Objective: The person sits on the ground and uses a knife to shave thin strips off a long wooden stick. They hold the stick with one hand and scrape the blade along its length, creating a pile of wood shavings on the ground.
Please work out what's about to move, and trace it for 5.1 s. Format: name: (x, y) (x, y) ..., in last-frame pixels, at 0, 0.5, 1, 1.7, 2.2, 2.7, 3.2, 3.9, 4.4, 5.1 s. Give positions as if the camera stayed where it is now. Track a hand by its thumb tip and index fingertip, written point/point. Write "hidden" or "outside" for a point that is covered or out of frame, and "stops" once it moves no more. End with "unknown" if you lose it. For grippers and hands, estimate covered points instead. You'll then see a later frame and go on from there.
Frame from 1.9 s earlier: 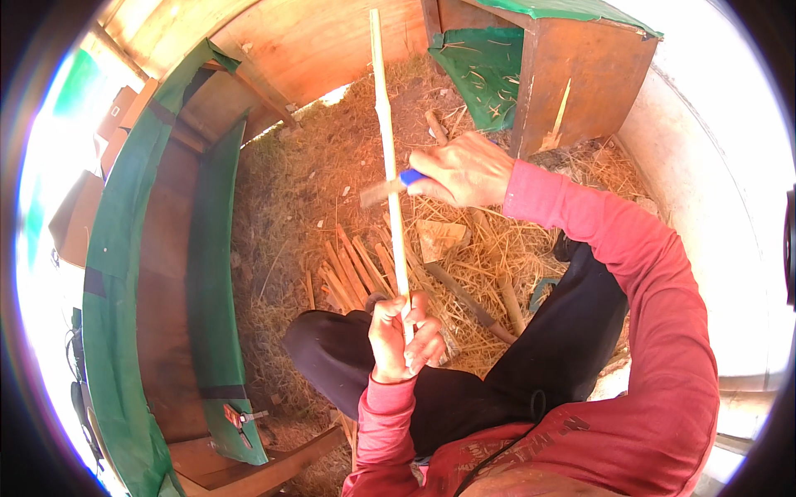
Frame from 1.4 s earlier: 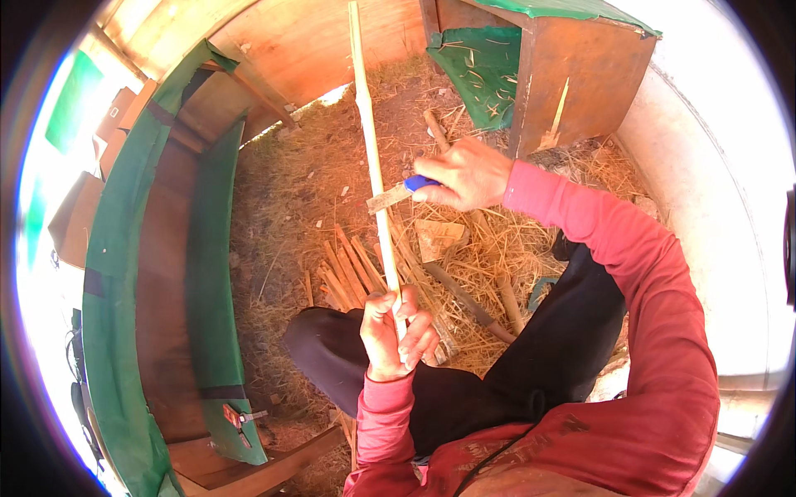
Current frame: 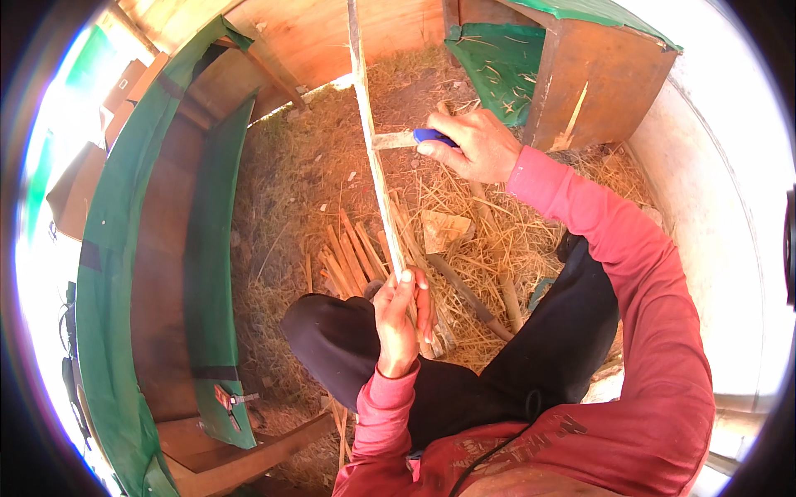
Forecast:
long pale wooden stick: (373, 149) (388, 148) (421, 147) (438, 144) (437, 147) (432, 149) (413, 151) (423, 153) (407, 166) (362, 179)
blue-handled utility knife: (424, 137) (416, 154) (479, 32) (462, 85) (463, 83) (457, 86) (446, 108) (450, 102) (427, 137) (403, 246)
left hand: (402, 269)/(425, 285) (412, 271)/(429, 288) (433, 280)/(436, 301) (443, 275)/(437, 284) (444, 276)/(438, 262) (422, 271)/(438, 260) (404, 271)/(425, 257) (437, 273)/(455, 270) (392, 269)/(433, 287) (375, 274)/(405, 293)
right hand: (420, 152)/(435, 140) (417, 168)/(429, 149) (473, 42)/(495, 48) (436, 101)/(441, 116) (441, 95)/(424, 111) (435, 105)/(421, 113) (427, 126)/(425, 137) (427, 132)/(415, 134) (415, 156)/(427, 149) (415, 258)/(418, 239)

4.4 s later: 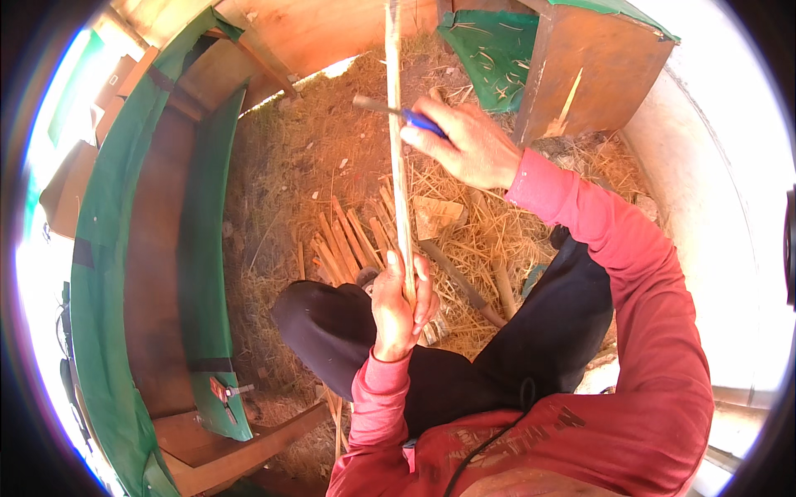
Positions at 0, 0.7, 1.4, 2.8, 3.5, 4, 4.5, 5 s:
long pale wooden stick: (397, 149) (351, 163) (351, 150) (365, 147) (363, 149) (351, 174) (344, 170) (343, 145)
blue-handled utility knife: (417, 119) (393, 231) (399, 230) (422, 90) (416, 97) (402, 184) (400, 245) (433, 98)
left hand: (381, 255)/(424, 272) (365, 260)/(395, 279) (359, 256)/(382, 287) (410, 281)/(396, 288) (420, 288)/(405, 281) (418, 267)/(403, 267) (411, 270)/(407, 279) (425, 269)/(408, 270)
right hand: (404, 139)/(417, 132) (405, 243)/(408, 223) (412, 239)/(415, 219) (414, 105)/(432, 104) (406, 136)/(430, 126) (405, 198)/(423, 183) (411, 257)/(417, 234) (423, 116)/(440, 110)

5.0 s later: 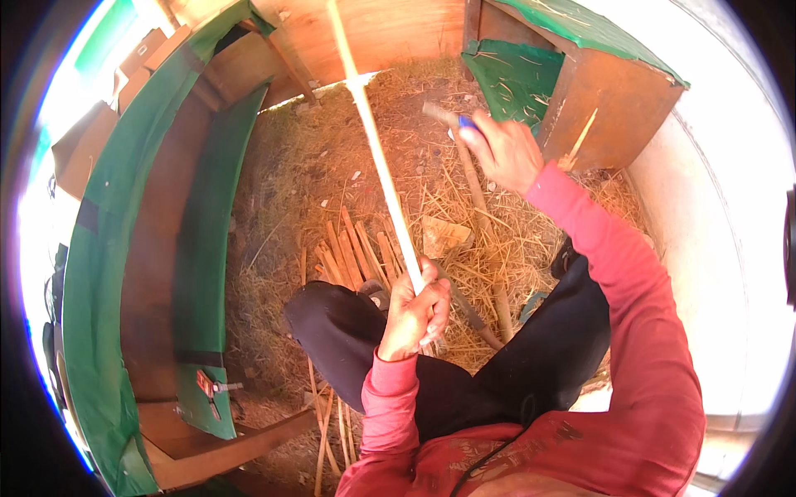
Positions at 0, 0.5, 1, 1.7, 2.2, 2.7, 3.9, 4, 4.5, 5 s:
long pale wooden stick: (378, 155) (396, 169) (379, 167) (341, 166) (407, 160) (423, 160) (365, 164) (363, 166) (372, 177) (367, 174)
blue-handled utility knife: (465, 123) (429, 176) (428, 248) (437, 157) (434, 156) (459, 158) (463, 91) (443, 153) (421, 258) (465, 91)
left hand: (444, 283)/(428, 282) (447, 291)/(434, 293) (438, 295)/(424, 294) (424, 271)/(417, 269) (461, 277)/(451, 272) (471, 285)/(456, 274) (419, 289)/(405, 296) (410, 284)/(400, 288) (424, 303)/(412, 298) (440, 292)/(413, 311)
right hand: (455, 139)/(469, 135) (437, 190)/(455, 180) (430, 249)/(442, 227) (424, 176)/(437, 171) (412, 181)/(410, 178) (431, 181)/(432, 182) (456, 112)/(470, 118) (445, 168)/(458, 162) (429, 271)/(435, 249) (456, 109)/(474, 115)

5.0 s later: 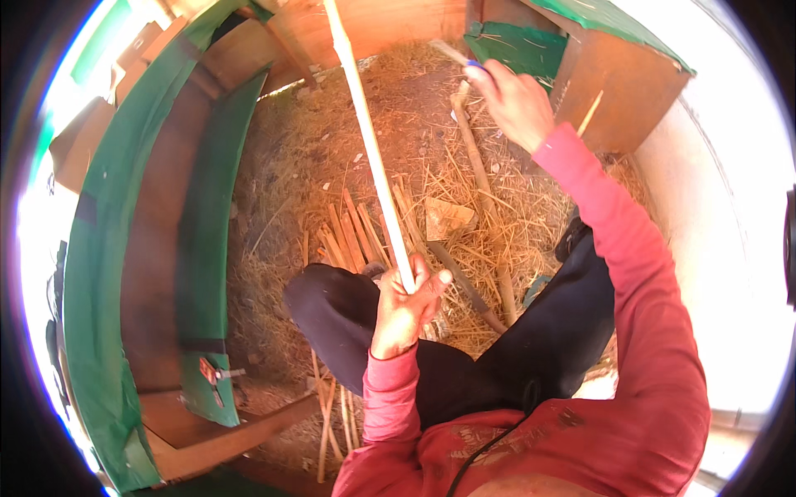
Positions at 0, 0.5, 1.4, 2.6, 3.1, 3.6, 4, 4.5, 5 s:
long pale wooden stick: (372, 147) (366, 145) (372, 162) (409, 119) (402, 98) (411, 101) (384, 98) (428, 101) (402, 94)
blue-handled utility knife: (473, 66) (430, 242) (436, 251) (439, 167) (420, 200) (513, 28) (424, 182) (503, 27) (427, 178)
left hand: (447, 269)/(418, 288) (438, 263)/(442, 259) (446, 272)/(440, 269) (454, 229)/(457, 242) (440, 223)/(433, 226) (440, 229)/(408, 243) (431, 221)/(409, 234) (456, 236)/(426, 251) (443, 225)/(421, 239)
right hand: (464, 83)/(482, 90) (434, 260)/(433, 230) (440, 263)/(440, 238) (422, 188)/(427, 201) (426, 217)/(436, 193) (501, 35)/(516, 46) (429, 198)/(442, 174) (491, 36)/(504, 50) (428, 191)/(440, 171)

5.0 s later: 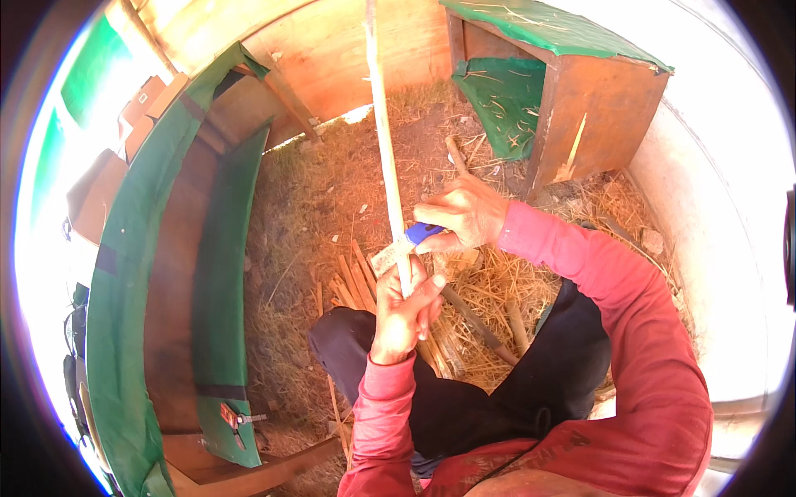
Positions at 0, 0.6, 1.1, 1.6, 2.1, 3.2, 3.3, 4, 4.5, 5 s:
long pale wooden stick: (387, 159) (370, 164) (399, 157) (398, 150) (388, 142) (405, 132) (387, 142) (371, 176) (407, 170) (380, 140)
blue-handled utility knife: (419, 232) (443, 138) (436, 105) (424, 171) (453, 121) (495, 69) (489, 76) (439, 156) (460, 98) (423, 184)
left hand: (437, 275)/(418, 290) (429, 292)/(406, 309) (446, 300)/(419, 314) (448, 304)/(419, 316) (448, 296)/(423, 312) (456, 303)/(427, 317) (452, 295)/(425, 310) (446, 278)/(425, 297) (455, 291)/(429, 307) (432, 274)/(420, 297)
right hand: (421, 245)/(431, 225) (444, 146)/(455, 145) (439, 118)/(449, 123) (423, 176)/(435, 162) (456, 127)/(457, 132) (487, 74)/(487, 92) (487, 80)/(486, 102) (437, 172)/(447, 167) (451, 115)/(466, 119) (421, 201)/(440, 182)

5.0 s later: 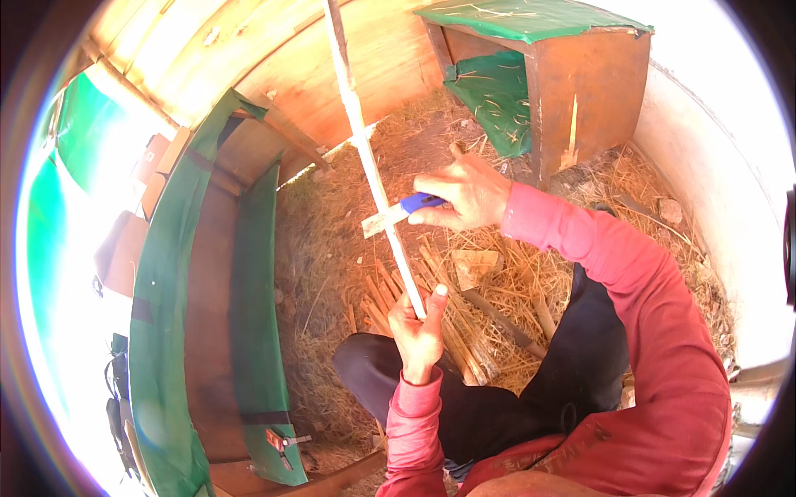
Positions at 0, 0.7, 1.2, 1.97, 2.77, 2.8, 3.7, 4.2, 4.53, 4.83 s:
long pale wooden stick: (369, 168) (379, 174) (383, 177) (406, 173) (386, 166) (382, 167) (379, 177) (386, 174) (389, 184) (418, 184)
blue-handled utility knife: (415, 203) (417, 198) (420, 191) (433, 114) (464, 80) (465, 80) (422, 196) (429, 147) (434, 121) (431, 119)
left hand: (439, 286)/(431, 309) (430, 281)/(435, 303) (431, 284)/(434, 307) (422, 289)/(433, 319) (432, 289)/(440, 312) (431, 288)/(439, 310) (426, 286)/(431, 314) (426, 288)/(434, 316) (428, 292)/(436, 322) (436, 302)/(443, 329)
right hand: (416, 219)/(432, 197) (423, 202)/(441, 185) (422, 201)/(437, 184) (429, 127)/(448, 127) (457, 88)/(474, 95) (453, 95)/(467, 100) (424, 205)/(436, 187) (424, 162)/(445, 159) (428, 131)/(455, 133) (433, 126)/(451, 143)

